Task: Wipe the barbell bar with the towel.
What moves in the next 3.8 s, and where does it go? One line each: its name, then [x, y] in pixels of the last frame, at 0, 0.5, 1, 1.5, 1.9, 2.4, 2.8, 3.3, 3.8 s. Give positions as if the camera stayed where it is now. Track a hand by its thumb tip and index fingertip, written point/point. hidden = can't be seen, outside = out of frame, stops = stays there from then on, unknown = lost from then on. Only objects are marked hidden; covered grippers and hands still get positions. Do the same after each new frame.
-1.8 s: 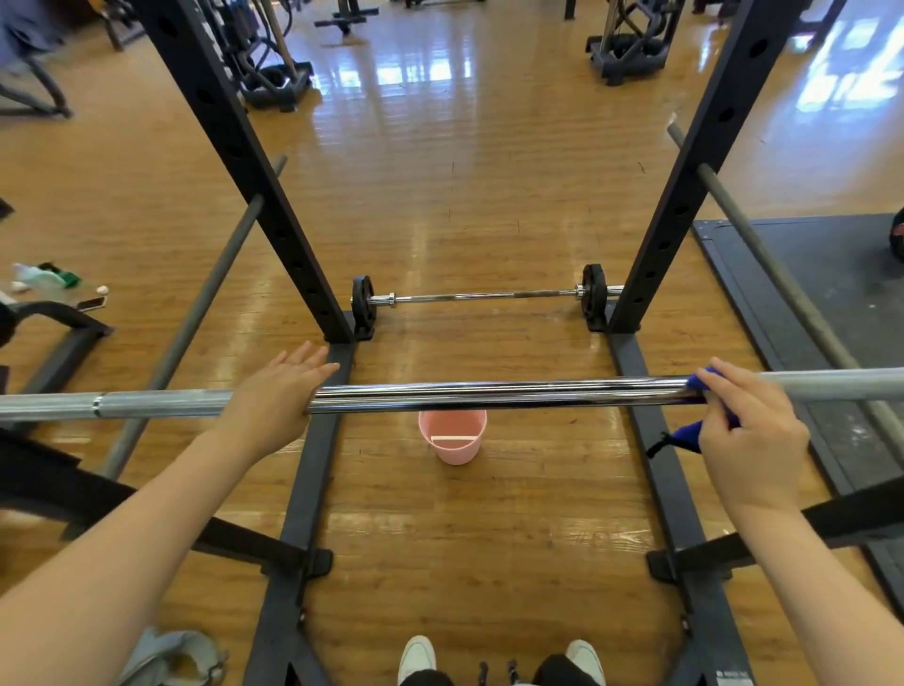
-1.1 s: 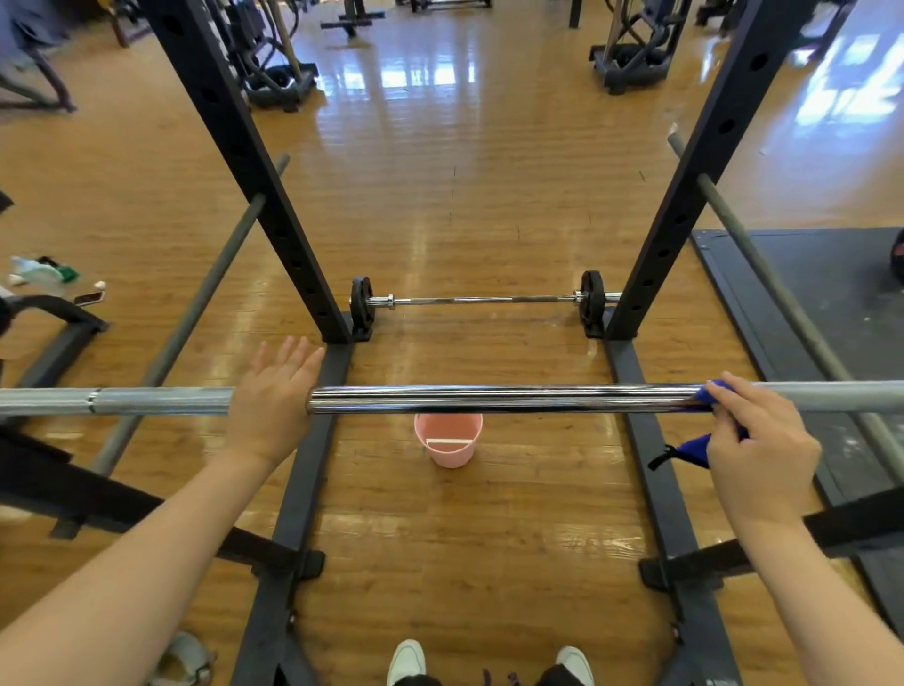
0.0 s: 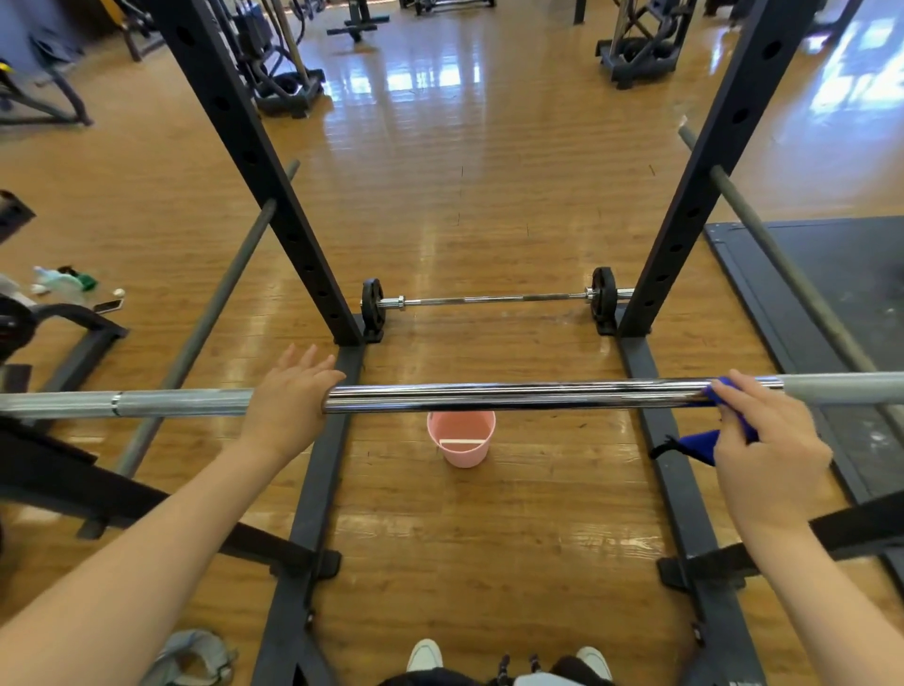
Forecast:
blue towel: [710, 429] [709, 420] [699, 419] [727, 425] [733, 434] [714, 426] [722, 433] [693, 424] [725, 433]
left hand: [313, 400]/[335, 373] [312, 410]/[329, 367] [315, 403]/[330, 366] [312, 407]/[326, 369] [314, 405]/[328, 371] [316, 415]/[326, 360] [303, 421]/[328, 384] [312, 409]/[334, 363] [319, 382]/[328, 351]
right hand: [728, 407]/[725, 383] [729, 388]/[719, 369] [723, 397]/[713, 374] [750, 396]/[743, 375] [757, 407]/[751, 380] [739, 401]/[729, 378] [748, 405]/[742, 382] [716, 403]/[708, 379] [751, 410]/[751, 384]

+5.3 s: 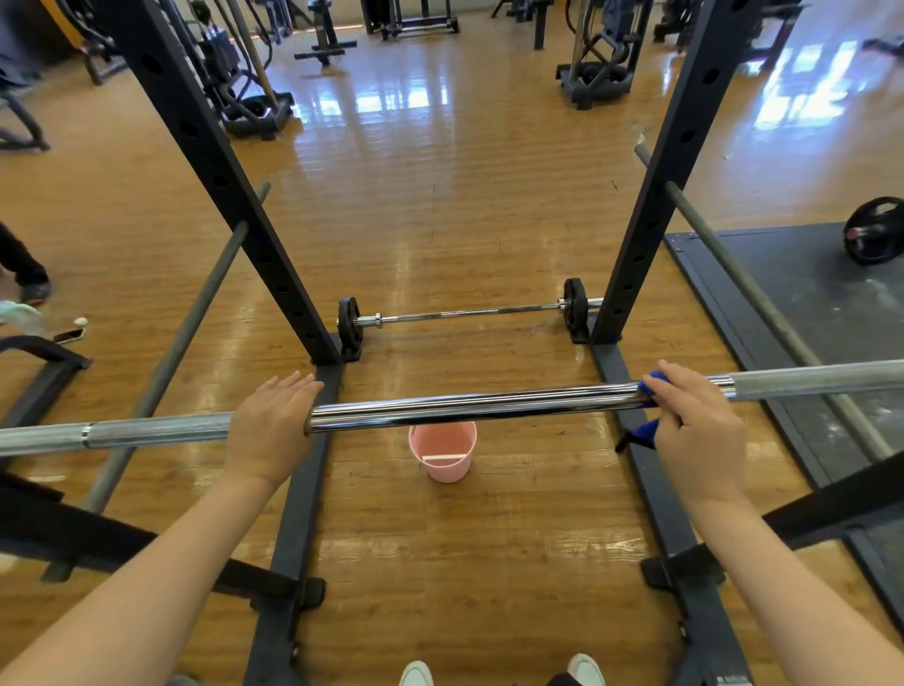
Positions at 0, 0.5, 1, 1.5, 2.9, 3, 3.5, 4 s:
blue towel: [647, 420] [684, 426] [661, 419] [674, 419] stops
left hand: [286, 423]/[307, 389] [292, 407]/[308, 385] [291, 426]/[308, 391] [308, 418]/[312, 355] [269, 408]/[290, 389] [259, 425]/[296, 392] [272, 413]/[309, 372] [254, 425]/[264, 372]
right hand: [668, 399]/[656, 378] [707, 400]/[694, 381] [684, 398]/[676, 378] [697, 398]/[691, 375] [689, 401]/[677, 380] [684, 402]/[674, 379] [690, 400]/[682, 378] [692, 400]/[682, 377]

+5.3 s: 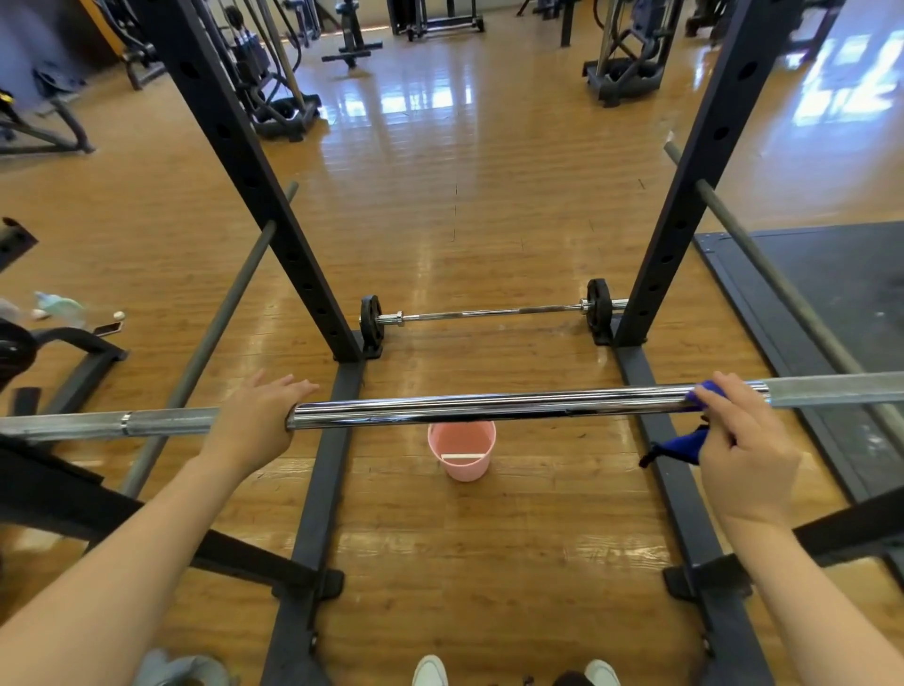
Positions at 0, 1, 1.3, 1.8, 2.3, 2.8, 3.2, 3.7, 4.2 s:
blue towel: [689, 433] [642, 431] [672, 426] [655, 440] [701, 434] [697, 432] [706, 428] [682, 432] [677, 432]
left hand: [287, 413]/[318, 374] [292, 411]/[319, 365] [292, 407]/[319, 359] [292, 410]/[319, 357] [277, 428]/[297, 363] [290, 404]/[322, 359] [289, 409]/[321, 360] [299, 410]/[302, 367] [299, 404]/[328, 378]
right hand: [720, 409]/[707, 388] [665, 410]/[651, 388] [697, 403]/[686, 384] [678, 425]/[665, 396] [726, 413]/[722, 387] [721, 405]/[714, 385] [735, 405]/[724, 384] [699, 415]/[688, 390] [688, 400]/[670, 370]

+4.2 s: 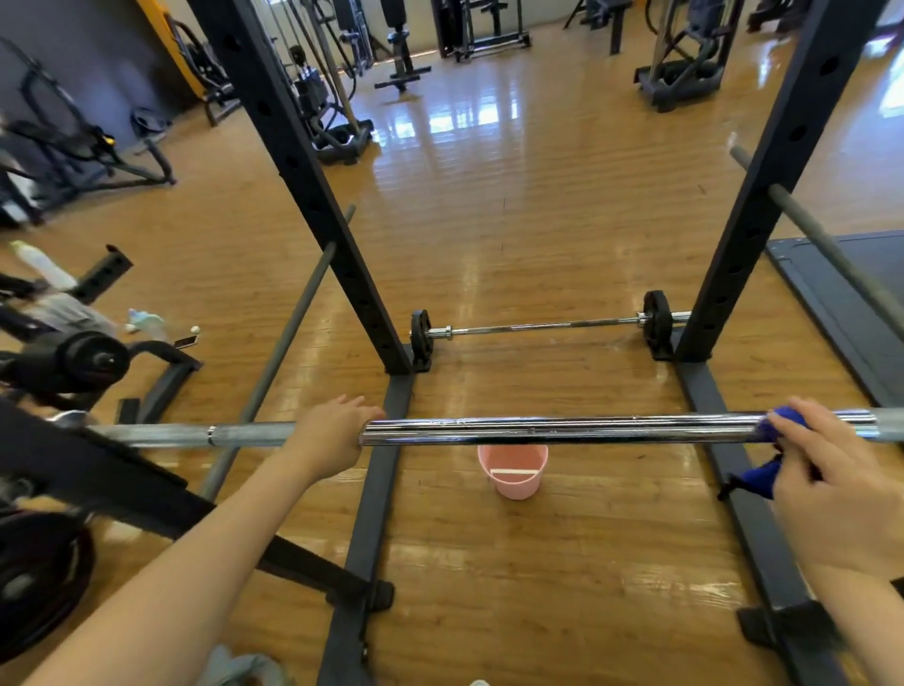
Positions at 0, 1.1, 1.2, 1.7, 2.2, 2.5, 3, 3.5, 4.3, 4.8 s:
blue towel: [766, 464] [746, 484] [816, 483] [777, 459] [721, 442] [775, 454] [777, 490] [784, 469] [769, 474] [734, 476]
left hand: [364, 420]/[390, 395] [355, 432]/[374, 404] [353, 435]/[373, 408] [346, 443]/[367, 414] [353, 441]/[368, 414] [349, 443]/[368, 415] [348, 429]/[363, 376] [353, 426]/[386, 370] stops
right hand: [778, 430]/[755, 396] [775, 478]/[752, 442] [837, 456]/[828, 427] [794, 425]/[786, 400] [733, 419]/[720, 403] [807, 421]/[791, 403] [792, 467]/[772, 438] [811, 438]/[798, 410] [811, 451]/[787, 420] [758, 460]/[738, 423]

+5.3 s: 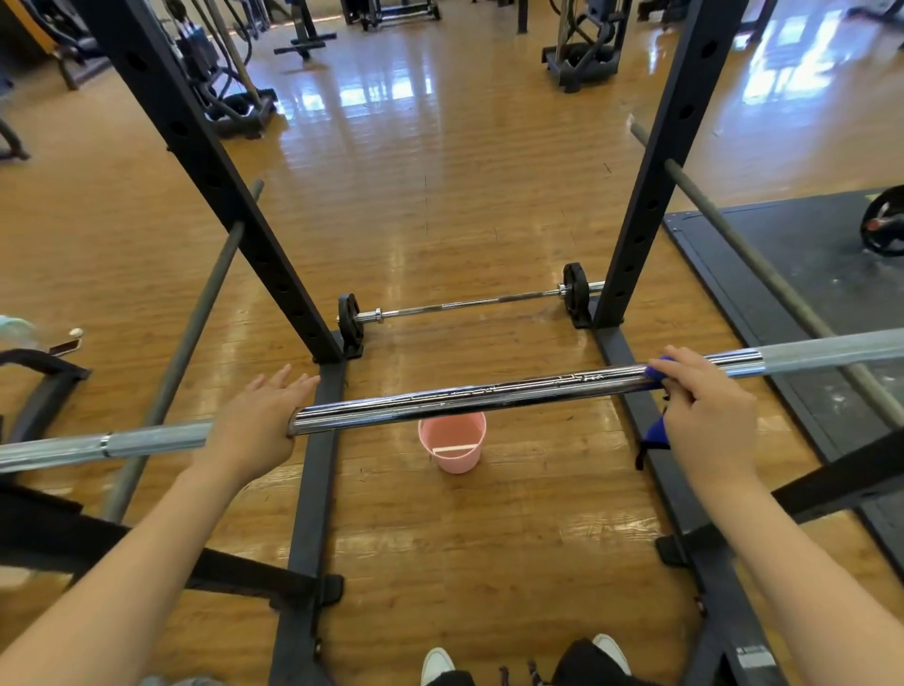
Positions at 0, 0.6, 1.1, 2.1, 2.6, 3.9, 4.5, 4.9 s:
blue towel: [657, 417] [629, 406] [621, 418] [624, 409] [622, 413] [583, 421] [573, 428] [572, 415]
left hand: [288, 410]/[316, 354] [287, 409]/[302, 376] [271, 434]/[301, 384] [296, 411]/[321, 369] [279, 408]/[290, 360] [275, 428]/[299, 365] [279, 405]/[283, 383] [280, 410]/[285, 392]
right hand: [670, 382]/[656, 361] [647, 370]/[632, 352] [639, 392]/[617, 367] [643, 372]/[625, 360] [645, 380]/[628, 358] [598, 403]/[572, 378] [589, 410]/[567, 387] [585, 389]/[564, 371]

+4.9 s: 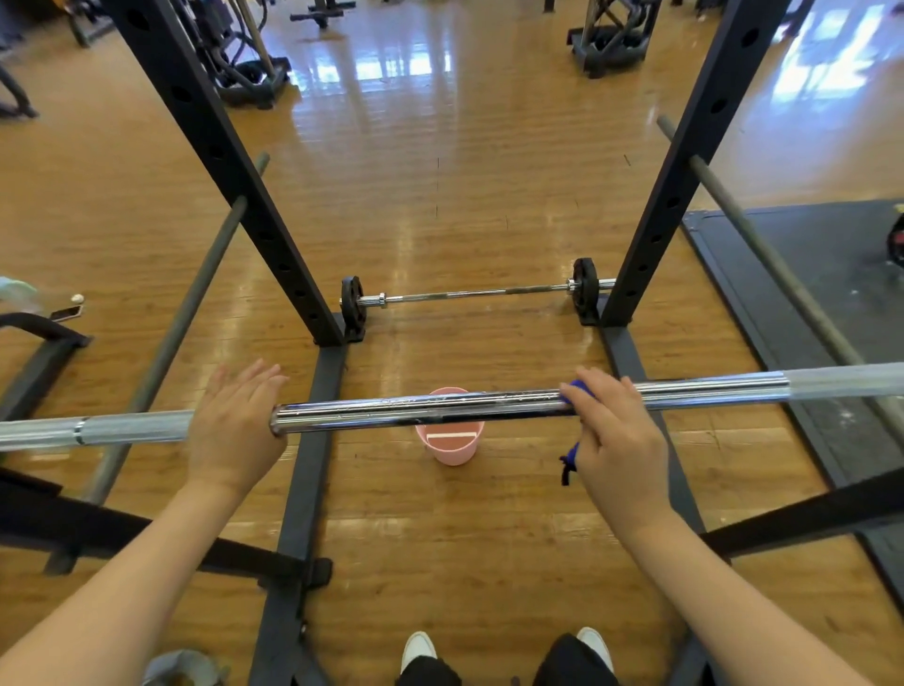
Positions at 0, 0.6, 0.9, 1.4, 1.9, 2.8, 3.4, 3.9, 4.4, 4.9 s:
blue towel: [576, 431] [563, 438] [665, 432] [597, 436] [616, 433] [652, 442] [675, 437] [578, 448] [563, 450] [581, 449]
left hand: [266, 405]/[273, 385] [262, 426]/[270, 389] [259, 424]/[269, 389] [262, 421]/[274, 357] [252, 417]/[287, 351] [271, 412]/[301, 349] [257, 417]/[275, 372] [264, 416]/[289, 385] [265, 412]/[299, 354] [268, 419]/[302, 371]
right hand: [593, 405]/[572, 383] [582, 413]/[561, 387] [686, 397]/[673, 376] [618, 410]/[593, 387] [641, 404]/[624, 384] [678, 415]/[661, 390] [696, 415]/[680, 391] [605, 428]/[578, 390] [591, 428]/[561, 394] [602, 422]/[575, 395]

